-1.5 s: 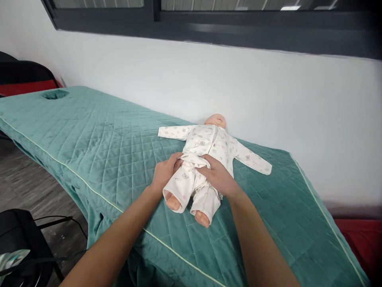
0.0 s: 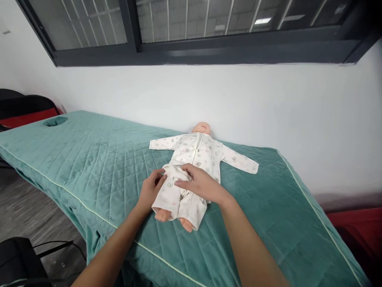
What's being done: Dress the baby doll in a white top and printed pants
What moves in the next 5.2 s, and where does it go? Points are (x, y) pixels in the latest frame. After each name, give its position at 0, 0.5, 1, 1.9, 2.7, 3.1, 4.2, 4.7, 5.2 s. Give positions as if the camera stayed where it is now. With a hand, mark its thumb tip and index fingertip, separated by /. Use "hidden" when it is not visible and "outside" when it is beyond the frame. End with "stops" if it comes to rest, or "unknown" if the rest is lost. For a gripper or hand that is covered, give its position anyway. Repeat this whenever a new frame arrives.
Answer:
printed baby pants: (181, 195) (182, 196) (182, 196) (182, 196) (181, 196) (181, 196) (176, 192) stops
left hand: (166, 176)/(166, 172) (187, 168)/(189, 161) (162, 148)/(162, 150) (165, 155)/(166, 154) (174, 159)/(170, 169) (174, 158)/(168, 169) (179, 169)/(179, 170) (176, 157)/(176, 158) (174, 157)/(175, 157)
right hand: (178, 179)/(179, 173) (194, 171)/(197, 167) (209, 157)/(212, 161) (229, 186)/(230, 181) (210, 190)/(205, 188) (208, 186)/(205, 187) (196, 190)/(199, 191) (200, 181)/(207, 192) (208, 171)/(212, 182)

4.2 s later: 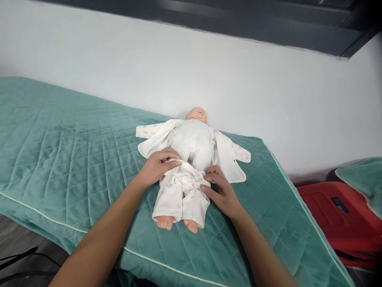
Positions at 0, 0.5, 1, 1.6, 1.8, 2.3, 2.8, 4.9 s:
printed baby pants: (184, 191) (183, 187) (183, 187) (189, 185) (191, 186) (191, 188) (191, 186) (190, 183)
left hand: (182, 162)/(181, 163) (175, 148)/(174, 149) (173, 147)/(172, 146) (176, 148)/(172, 150) (177, 148)/(172, 151) (172, 160)/(174, 154) (171, 164)/(172, 160) (172, 153)/(175, 151)
right hand: (201, 185)/(204, 186) (207, 176)/(211, 186) (214, 164)/(216, 174) (207, 154)/(210, 163) (210, 161)/(209, 166) (208, 164)/(208, 164) (210, 171)/(204, 166) (208, 163)/(206, 159)

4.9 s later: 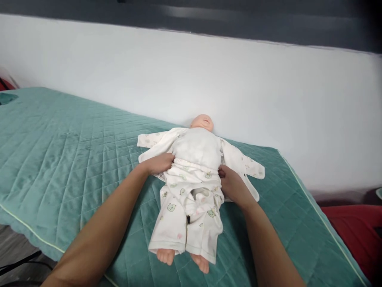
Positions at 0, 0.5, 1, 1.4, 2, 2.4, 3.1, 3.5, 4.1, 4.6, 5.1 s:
left hand: (173, 167)/(175, 165) (176, 169)/(179, 171) (171, 163)/(173, 165) (183, 159)/(182, 156) (190, 162)/(184, 163) (187, 143)/(179, 146) (173, 158)/(175, 150) (175, 157)/(183, 155) (175, 154)/(185, 141) (175, 155)/(189, 152) (175, 155)/(180, 142)
right hand: (213, 179)/(211, 173) (212, 178)/(209, 170) (221, 173)/(220, 171) (213, 174)/(216, 172) (212, 174)/(215, 178) (215, 156)/(215, 163) (218, 162)/(220, 163) stops

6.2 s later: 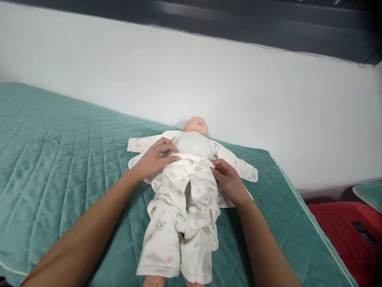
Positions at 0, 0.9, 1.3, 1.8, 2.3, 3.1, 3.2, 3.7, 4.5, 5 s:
left hand: (179, 157)/(178, 155) (176, 148)/(170, 151) (174, 150)/(170, 156) (174, 153)/(172, 156) (171, 160)/(171, 159) (170, 154)/(169, 153) (170, 154)/(169, 155) (170, 162)/(171, 161) (169, 150)/(170, 149) (171, 157)/(169, 159)

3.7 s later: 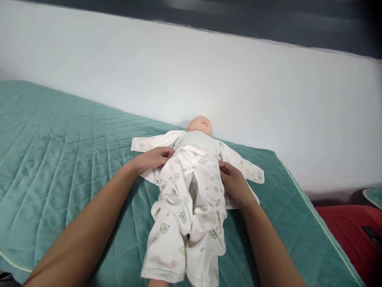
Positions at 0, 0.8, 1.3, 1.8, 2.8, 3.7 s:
left hand: (175, 163)/(176, 161) (174, 149)/(175, 149) (176, 157)/(174, 159) unknown

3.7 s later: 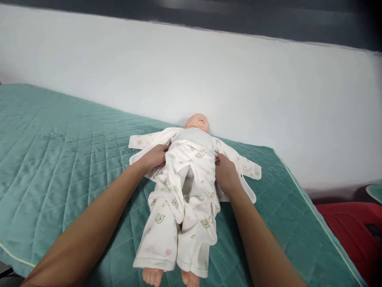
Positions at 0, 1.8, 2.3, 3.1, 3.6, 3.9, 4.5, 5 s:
right hand: (214, 162)/(213, 163) (206, 157)/(204, 149) (208, 154)/(205, 147) (212, 158)/(211, 159) (212, 159)/(211, 157) (212, 156)/(215, 154) (208, 159)/(211, 157) (212, 153)/(216, 162)

